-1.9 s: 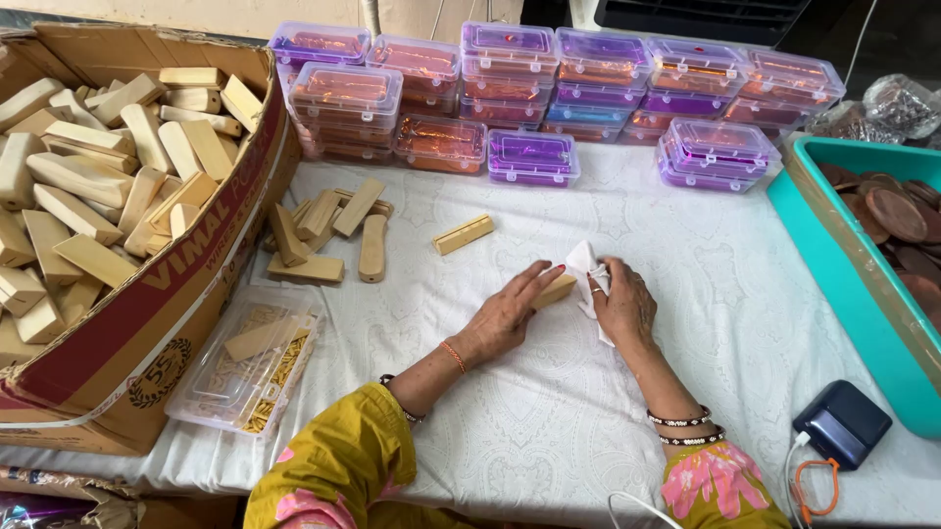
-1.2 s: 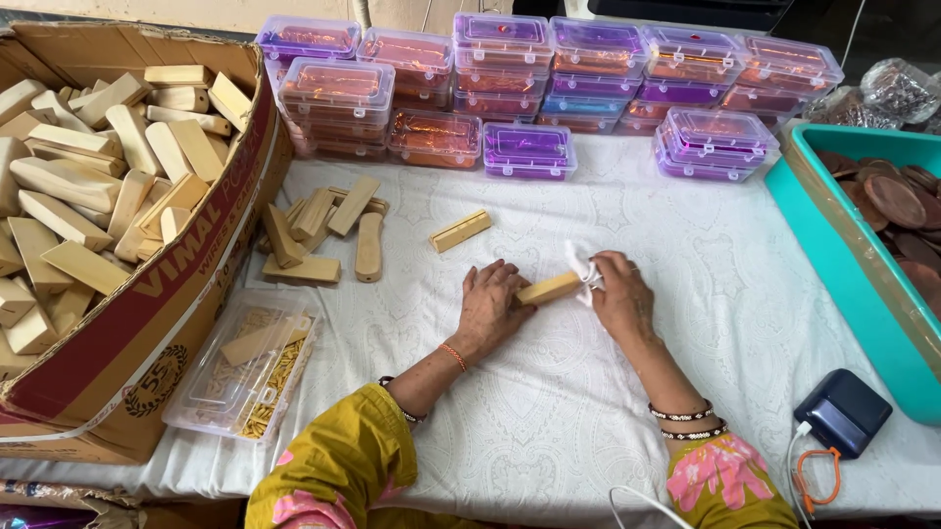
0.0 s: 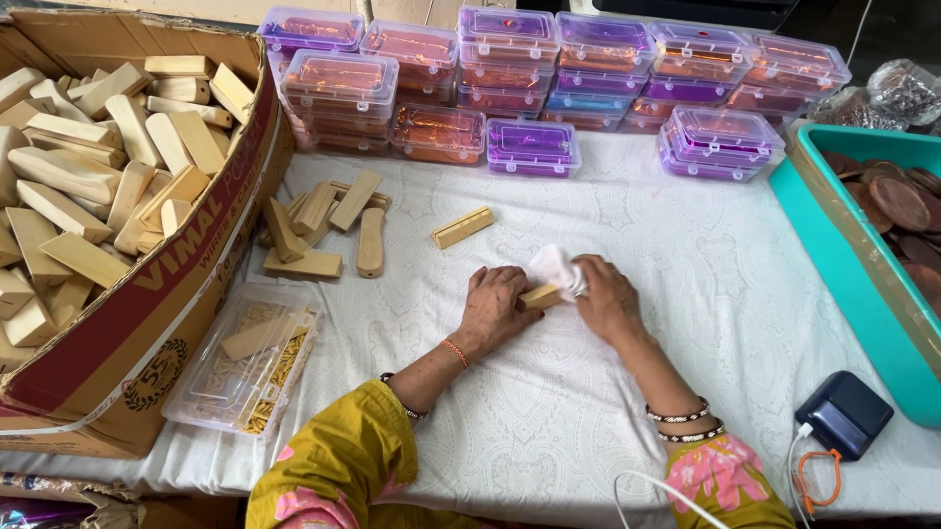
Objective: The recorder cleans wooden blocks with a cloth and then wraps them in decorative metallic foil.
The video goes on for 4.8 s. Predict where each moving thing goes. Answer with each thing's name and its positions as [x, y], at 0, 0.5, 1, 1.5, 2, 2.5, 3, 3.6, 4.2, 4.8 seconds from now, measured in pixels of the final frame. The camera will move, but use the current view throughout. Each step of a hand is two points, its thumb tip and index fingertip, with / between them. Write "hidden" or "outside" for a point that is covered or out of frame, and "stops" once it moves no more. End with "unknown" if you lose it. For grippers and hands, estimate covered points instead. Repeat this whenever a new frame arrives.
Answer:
grooved wooden block: [544, 295] [533, 300] [536, 294] [539, 287] [568, 286] [567, 303] [562, 304] [564, 292] [568, 300] [566, 301]
white cleaning cloth: [557, 272] [540, 284] [536, 290] [565, 302] [626, 248] [587, 268] [598, 263] [617, 255] [614, 254] [590, 258]
left hand: [543, 317]/[528, 294] [545, 324]/[531, 295] [537, 316]/[531, 302] [542, 287]/[546, 285] [547, 288]/[564, 295] [551, 294]/[563, 310] [554, 302]/[562, 300] [544, 290]/[560, 299] [551, 292]/[566, 301] [552, 292]/[569, 302]
right hand: [573, 299]/[574, 271] [549, 310]/[553, 270] [543, 313]/[543, 271] [545, 303]/[573, 270] [635, 251]/[625, 258] [597, 267]/[594, 269] [604, 276]/[613, 252] [607, 262]/[612, 253] [614, 254]/[612, 251] [601, 258]/[601, 256]

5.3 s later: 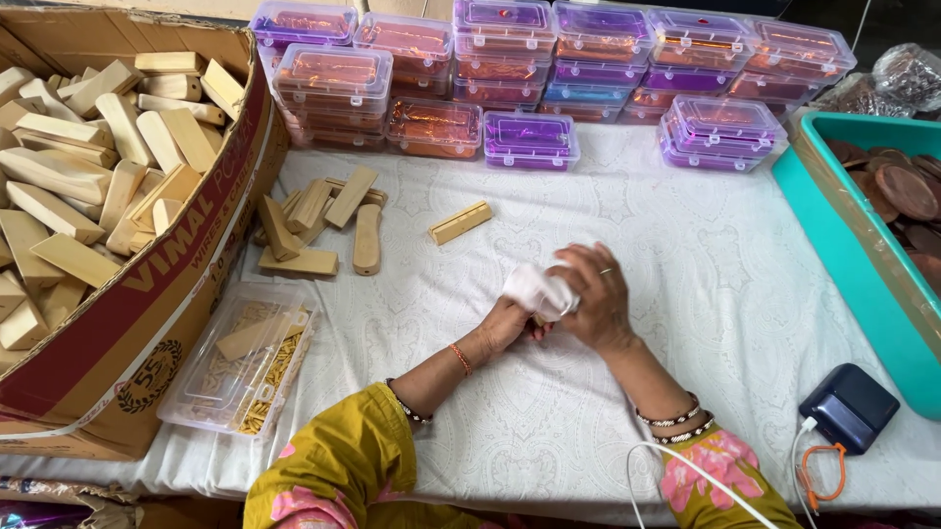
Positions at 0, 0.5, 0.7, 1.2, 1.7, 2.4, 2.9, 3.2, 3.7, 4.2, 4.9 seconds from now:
grooved wooden block: [554, 282] [545, 266] [581, 293] [576, 299] [547, 273] [583, 313] [565, 309] [544, 272] [582, 308] [562, 312] [514, 269]
white cleaning cloth: [540, 291] [571, 275] [627, 258] [527, 322] [605, 255] [647, 247] [576, 257] [581, 274] [652, 252] [566, 273] [548, 279]
left hand: [544, 297]/[553, 301] [550, 287]/[538, 254] [578, 318]/[573, 282] [547, 308]/[559, 309] [541, 284]/[543, 259] [573, 315]/[579, 295] [554, 293]/[570, 299] [539, 281]/[539, 257] [574, 316]/[577, 293] [553, 292]/[567, 301] [537, 283]/[517, 253]
right hand: [534, 307]/[552, 269] [569, 273]/[572, 260] [627, 255]/[617, 239] [519, 328]/[531, 293] [612, 250]/[595, 245] [641, 253]/[639, 233] [575, 268]/[585, 249] [596, 265]/[571, 269] [644, 247]/[630, 233] [565, 271]/[577, 252] [533, 309]/[545, 273]

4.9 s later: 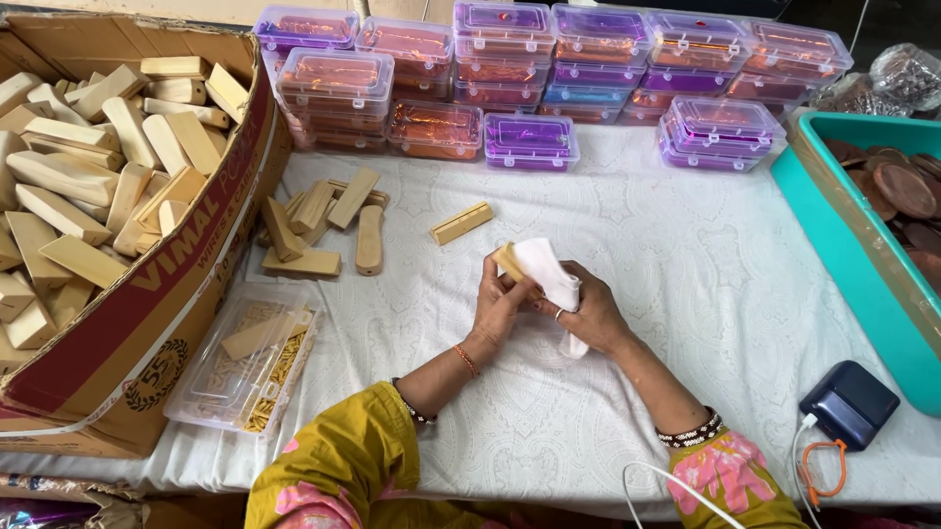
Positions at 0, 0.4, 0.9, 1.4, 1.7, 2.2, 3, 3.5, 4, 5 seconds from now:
grooved wooden block: [515, 267] [558, 290] [552, 289] [547, 288] [544, 287] [532, 250] [544, 264] [552, 273] [551, 279] [531, 263]
white cleaning cloth: [548, 278] [601, 260] [530, 295] [549, 304] [579, 268] [565, 277] [540, 294] [591, 268] [593, 270] [543, 294]
left hand: [538, 281]/[518, 251] [559, 309]/[549, 288] [554, 326]/[534, 283] [558, 305]/[539, 297] [547, 295]/[536, 293] [521, 263]/[529, 269] [546, 309]/[535, 298] [541, 282]/[538, 277] [550, 291]/[552, 279] [530, 280]/[515, 247]
right hand: [534, 308]/[546, 272] [589, 276]/[592, 246] [550, 304]/[546, 272] [556, 303]/[562, 267] [585, 281]/[592, 251] [551, 321]/[550, 260] [533, 302]/[543, 284] [600, 257]/[594, 263] [608, 257]/[595, 262] [564, 280]/[553, 269]

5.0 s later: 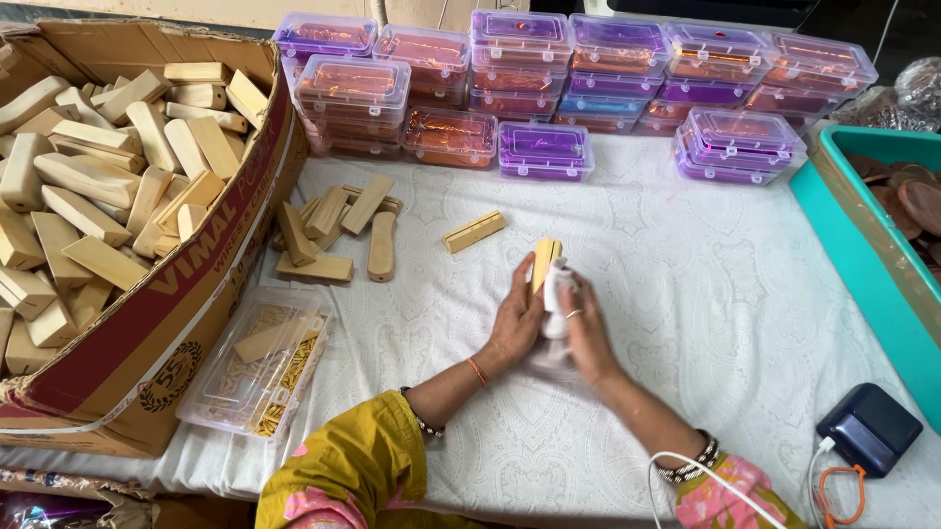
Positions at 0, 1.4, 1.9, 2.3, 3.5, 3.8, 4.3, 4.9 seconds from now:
grooved wooden block: [545, 269] [558, 277] [593, 312] [570, 309] [591, 300] [594, 306] [567, 300] [602, 305]
white cleaning cloth: [557, 300] [572, 304] [654, 259] [592, 295] [608, 282] [650, 271] [585, 283] [626, 271]
left hand: [544, 286]/[529, 253] [565, 297]/[550, 257] [595, 341]/[588, 297] [572, 323]/[558, 306] [584, 327]/[575, 309] [589, 332]/[572, 317] [576, 317]/[556, 311] [598, 331]/[588, 298]
right hand: [578, 287]/[567, 276] [573, 281]/[573, 260] [658, 259]/[661, 245] [582, 293]/[590, 278] [652, 267]/[606, 267] [685, 265]/[654, 254] [585, 280]/[594, 266] [669, 265]/[617, 254]

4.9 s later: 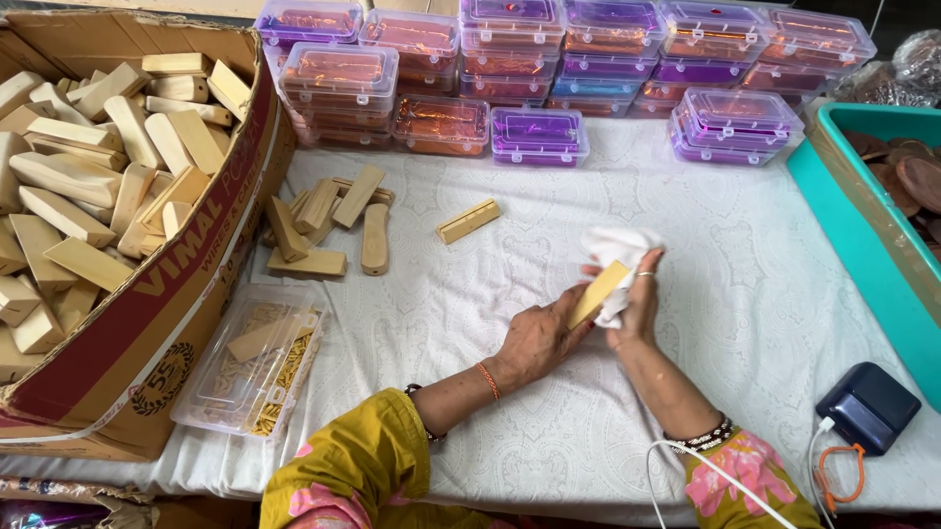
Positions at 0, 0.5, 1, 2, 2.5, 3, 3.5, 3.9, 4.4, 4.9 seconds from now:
grooved wooden block: [595, 295] [579, 283] [562, 272] [581, 266] [590, 257] [555, 289] [547, 282] [546, 278] [547, 263] [544, 275]
grooved wooden block: [469, 220] [469, 220] [469, 220] [472, 234] [525, 269] [542, 305] [545, 297] [544, 295] [544, 279] [542, 290]
white cleaning cloth: [619, 260] [545, 282] [618, 269] [651, 275] stops
left hand: [592, 322]/[581, 288] [570, 324]/[562, 305] [558, 290]/[551, 274] [476, 257]/[462, 234] [487, 268]/[509, 256] [511, 311]/[530, 256] [539, 310]/[535, 272] [538, 311]/[531, 270] [536, 296]/[528, 260] [534, 301]/[521, 267]
right hand: [662, 253]/[609, 243] [556, 291]/[565, 268] [620, 254]/[654, 222] [578, 275]/[585, 249] [586, 268]/[597, 243] [561, 290]/[559, 278] [546, 318]/[553, 271] [551, 314]/[552, 270] [579, 278]/[588, 244] [549, 309]/[559, 263]

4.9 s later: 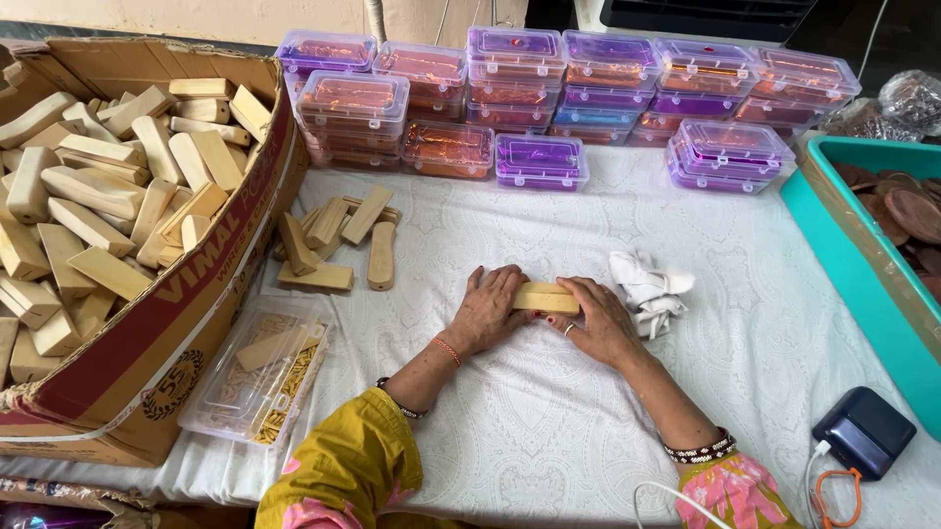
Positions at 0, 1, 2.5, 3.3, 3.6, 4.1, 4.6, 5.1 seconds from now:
grooved wooden block: [545, 289] [543, 287] [556, 276] [556, 277] [557, 275] [555, 275] [552, 279] [566, 287]
grooved wooden block: [544, 303] [539, 299] [554, 292] [553, 291] [554, 289] [552, 291] [550, 294] [564, 301]
orange and silver foil sheet: hidden hidden outside outside outside outside [394, 365] [525, 246]
left hand: [536, 315]/[523, 281] [535, 311]/[527, 271] [48, 476]/[45, 454] outside outside outside [373, 385]/[359, 376] [509, 255]/[516, 254]
right hand: [551, 323]/[561, 279] [551, 314]/[551, 275] [565, 299]/[567, 263] [565, 298]/[567, 261] [566, 297]/[569, 262] [564, 297]/[567, 261] [563, 302]/[565, 268] [569, 311]/[567, 271]

